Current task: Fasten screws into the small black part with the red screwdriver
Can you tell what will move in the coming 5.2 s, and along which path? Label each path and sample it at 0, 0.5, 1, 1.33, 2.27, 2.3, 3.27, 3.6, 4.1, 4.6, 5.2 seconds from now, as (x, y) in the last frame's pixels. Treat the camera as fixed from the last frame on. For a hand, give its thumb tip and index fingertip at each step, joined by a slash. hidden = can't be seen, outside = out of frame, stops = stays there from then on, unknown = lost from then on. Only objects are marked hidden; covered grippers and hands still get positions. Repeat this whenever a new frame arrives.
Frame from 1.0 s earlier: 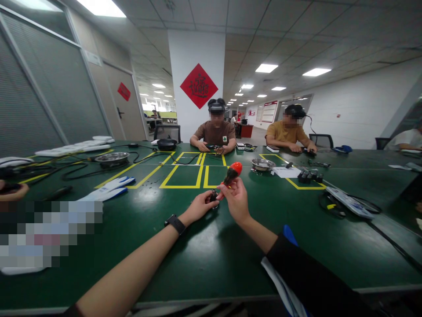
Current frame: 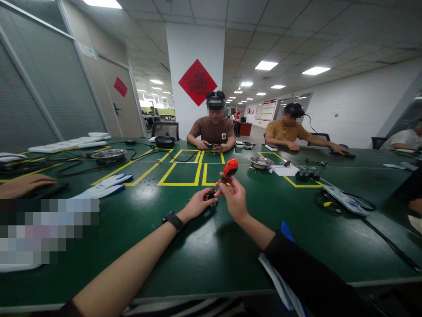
red and black screwdriver: (228, 172) (230, 172) (233, 173) (233, 175) (240, 184) (240, 184) (222, 190) (222, 190) (223, 189) (227, 187) (223, 197)
left hand: (218, 200)/(216, 198) (218, 200)/(215, 198) (217, 200)/(216, 197) (218, 200)/(216, 196) (215, 204)/(216, 190) (214, 203)/(216, 189) unknown

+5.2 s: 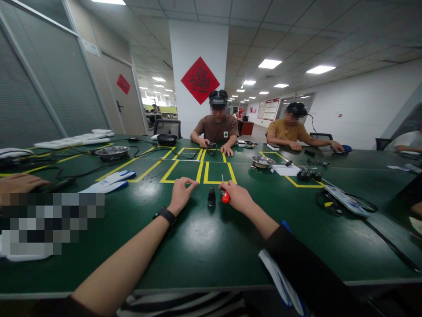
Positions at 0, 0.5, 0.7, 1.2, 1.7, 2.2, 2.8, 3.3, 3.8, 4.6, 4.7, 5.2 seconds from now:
red and black screwdriver: (225, 195) (224, 207) (224, 207) (224, 207) (224, 207) (224, 207) (224, 207) (224, 207) (223, 206) (241, 171) (243, 174) (236, 173)
tiny dark screw: (197, 183) (202, 181) (209, 186) (212, 190) hidden hidden hidden hidden hidden hidden hidden hidden
left hand: (197, 181)/(195, 185) (202, 184)/(204, 187) (207, 188)/(208, 192) (211, 193)/(209, 199) (217, 205)/(215, 188) (217, 204)/(214, 198) (217, 205)/(216, 197) (217, 198)/(217, 196) (216, 197)/(217, 197) (220, 195)/(220, 193) (220, 197)/(220, 195) (220, 200)/(218, 199)
right hand: (227, 196)/(221, 190) (225, 190)/(220, 186) (216, 192)/(214, 189) (215, 193)/(213, 192) (217, 199)/(217, 198) (215, 201)/(215, 199) (215, 200)/(215, 200) (227, 195)/(219, 197) (227, 202)/(220, 204) (241, 167)/(242, 164) (244, 168)/(244, 165) (240, 169)/(236, 170)

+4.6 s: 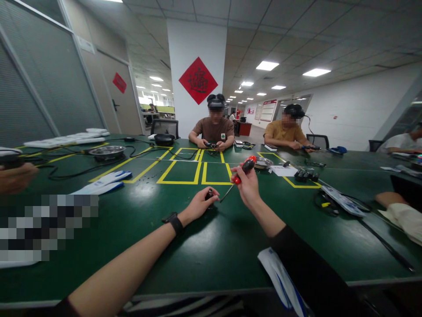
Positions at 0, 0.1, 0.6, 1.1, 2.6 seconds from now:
right hand: (240, 168)/(242, 164) (243, 169)/(243, 166) (239, 169)/(235, 171) (232, 173)/(229, 173) (229, 179)/(235, 166)

